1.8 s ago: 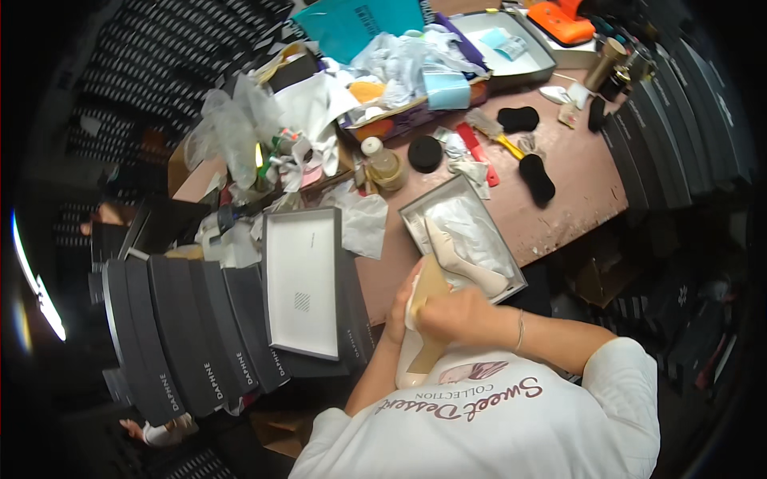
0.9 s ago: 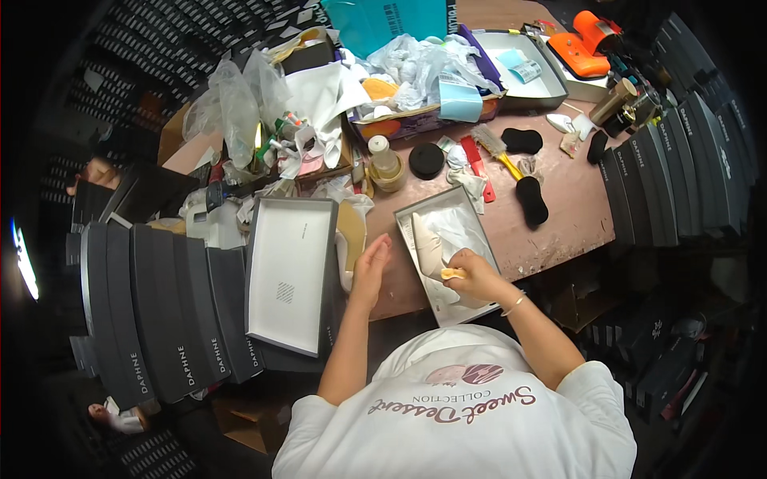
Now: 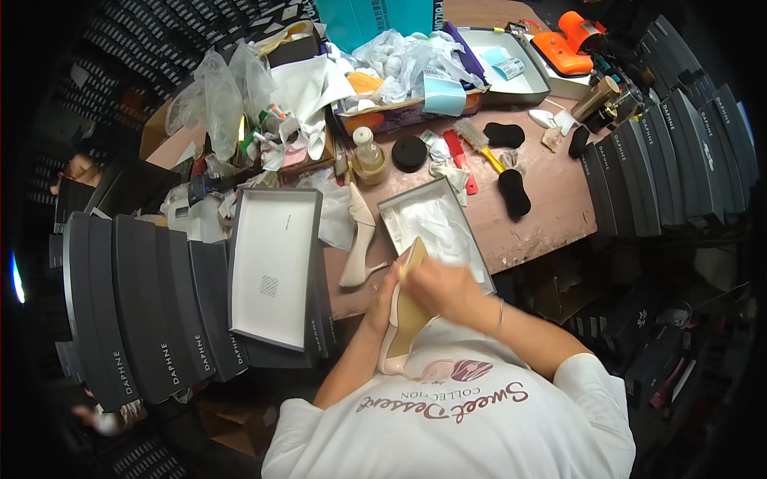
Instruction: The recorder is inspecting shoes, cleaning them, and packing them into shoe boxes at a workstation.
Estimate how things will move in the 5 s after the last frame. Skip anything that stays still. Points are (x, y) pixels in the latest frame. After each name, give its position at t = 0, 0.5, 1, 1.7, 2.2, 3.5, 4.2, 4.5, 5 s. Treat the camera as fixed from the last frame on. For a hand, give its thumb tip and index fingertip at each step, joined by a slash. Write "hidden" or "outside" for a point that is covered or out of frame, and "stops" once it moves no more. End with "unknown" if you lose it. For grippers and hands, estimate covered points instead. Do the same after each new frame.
cream high-heeled shoe: (361, 237) (361, 237) (361, 237) (361, 237) (361, 237) (361, 237) (361, 237) (361, 237) (366, 215)
cream high-heeled shoe: (405, 309) (407, 304) (412, 291) (378, 251) (379, 267) (394, 311) (406, 308) (407, 303) (440, 231)
small white cleaning cloth: (404, 273) (417, 245) (428, 232) (376, 133) (415, 127) (386, 302) (418, 259) (391, 280) (471, 229)
left hand: (395, 262)/(419, 248) (379, 264)/(406, 246) (384, 265)/(414, 248) (351, 224)/(383, 211) (361, 239)/(395, 227) (386, 275)/(407, 257) (382, 268)/(415, 255) (382, 261)/(419, 253) (379, 240)/(355, 221)
right hand: (407, 297)/(415, 292) (410, 274)/(425, 270) (421, 224)/(421, 224) (375, 147)/(361, 129) (406, 130)/(411, 111) (396, 303)/(403, 297) (418, 326)/(424, 323) (408, 294)/(414, 290) (470, 233)/(474, 238)

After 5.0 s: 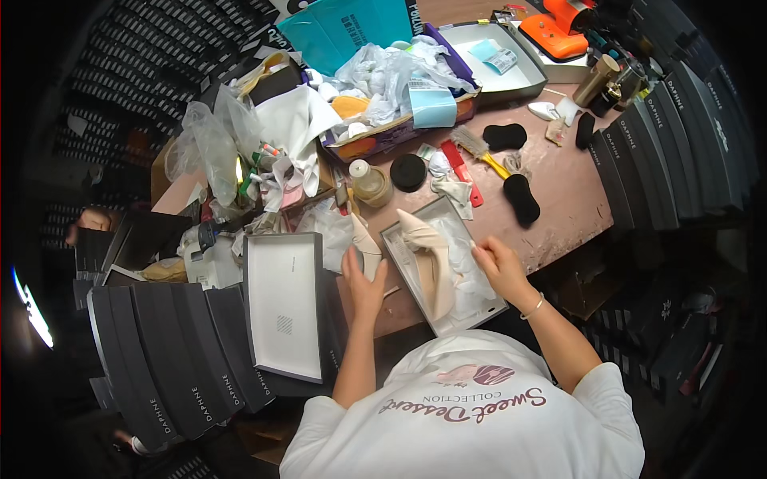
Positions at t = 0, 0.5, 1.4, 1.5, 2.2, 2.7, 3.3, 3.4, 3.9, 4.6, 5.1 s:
cream high-heeled shoe: (366, 249) (417, 302) (394, 329) (388, 328) (393, 286) (404, 284) (401, 262) (443, 242) (546, 237) (468, 311) (491, 325)
cream high-heeled shoe: (429, 261) (429, 261) (429, 261) (429, 261) (437, 278) (444, 278) (555, 190) stops
small white cleaning cloth: (475, 245) (416, 203) (460, 167) (458, 162) (458, 152) stops
white translucent shoe bag: (466, 269) (466, 269) (466, 269) (466, 269) (466, 269) (466, 269) (466, 269) (464, 269) (454, 268) (431, 272) (453, 318)
left hand: (385, 266)/(360, 249) (402, 347)/(408, 323) (380, 322)/(413, 321) (379, 322)/(402, 316) (381, 312)/(379, 284) (399, 314)/(388, 287) (408, 287)/(389, 270) (437, 277)/(421, 257) (451, 267)/(452, 259) (394, 292)/(396, 277) (449, 322)/(455, 304)
right hand: (472, 253)/(477, 257) (417, 217)/(420, 221) (454, 193)/(463, 174) (451, 208)/(461, 186) (462, 294)/(466, 261) (465, 300)/(468, 270) (505, 227)/(515, 195) (470, 291)/(474, 241) (539, 291)/(538, 255) (496, 334)/(476, 307) (510, 346)/(488, 301)

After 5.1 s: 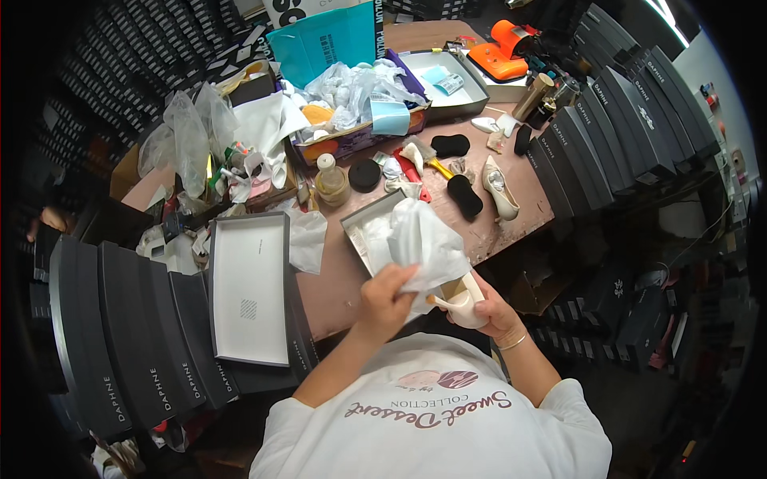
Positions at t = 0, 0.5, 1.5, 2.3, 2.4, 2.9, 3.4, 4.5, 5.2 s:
cream high-heeled shoe: (453, 287) (444, 246) (417, 229) (420, 227) (418, 235) (459, 239) (477, 278) (397, 273) hidden
white translucent shoe bag: (424, 245) (451, 232) (405, 217) (416, 235) (415, 239) (459, 231) (474, 267) (393, 270) hidden
white translucent shoe bag: (379, 239) (379, 239) (379, 239) (379, 239) (379, 239) (379, 239) (396, 262) (410, 227) (396, 249)
left hand: (414, 286)/(419, 262) (448, 323)/(468, 303) (418, 311)/(432, 293) (437, 337)/(445, 316) (417, 308)/(409, 279) (434, 295)/(417, 260) (399, 260)/(402, 240) (411, 250)/(414, 249) (369, 224)/(366, 216)
right hand: (475, 300)/(448, 270) (434, 295)/(438, 267) (399, 283)/(401, 251) (398, 264)/(394, 235) (399, 273)/(392, 246) (476, 260)/(463, 247) (483, 294)/(474, 279) (397, 296)/(393, 272) (414, 272)/(409, 235)

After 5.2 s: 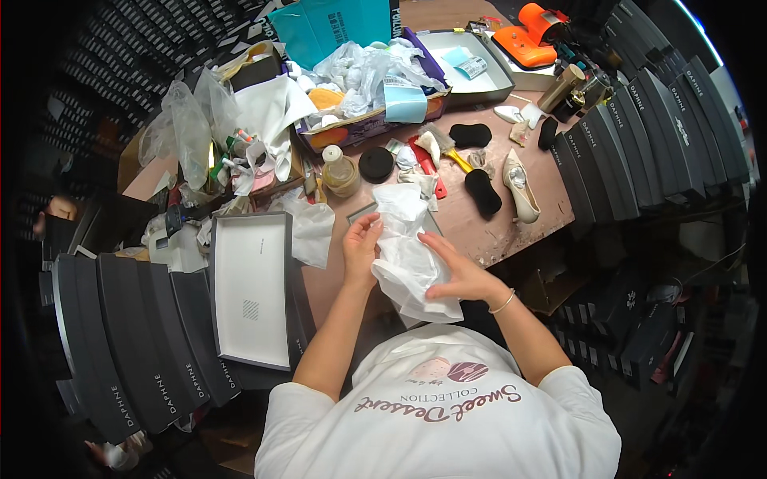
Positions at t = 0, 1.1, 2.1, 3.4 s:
cream high-heeled shoe: (520, 187) (526, 242) (496, 291) (426, 258)
white translucent shoe bag: (407, 251) (450, 211) (480, 260) (421, 251)
left hand: (380, 222)/(378, 212) (425, 195)/(422, 186) (450, 255)/(457, 241) (386, 278)/(373, 229)
right hand: (425, 278)/(422, 238) (573, 290)/(535, 261) (534, 311)/(503, 299) (467, 322)/(453, 292)

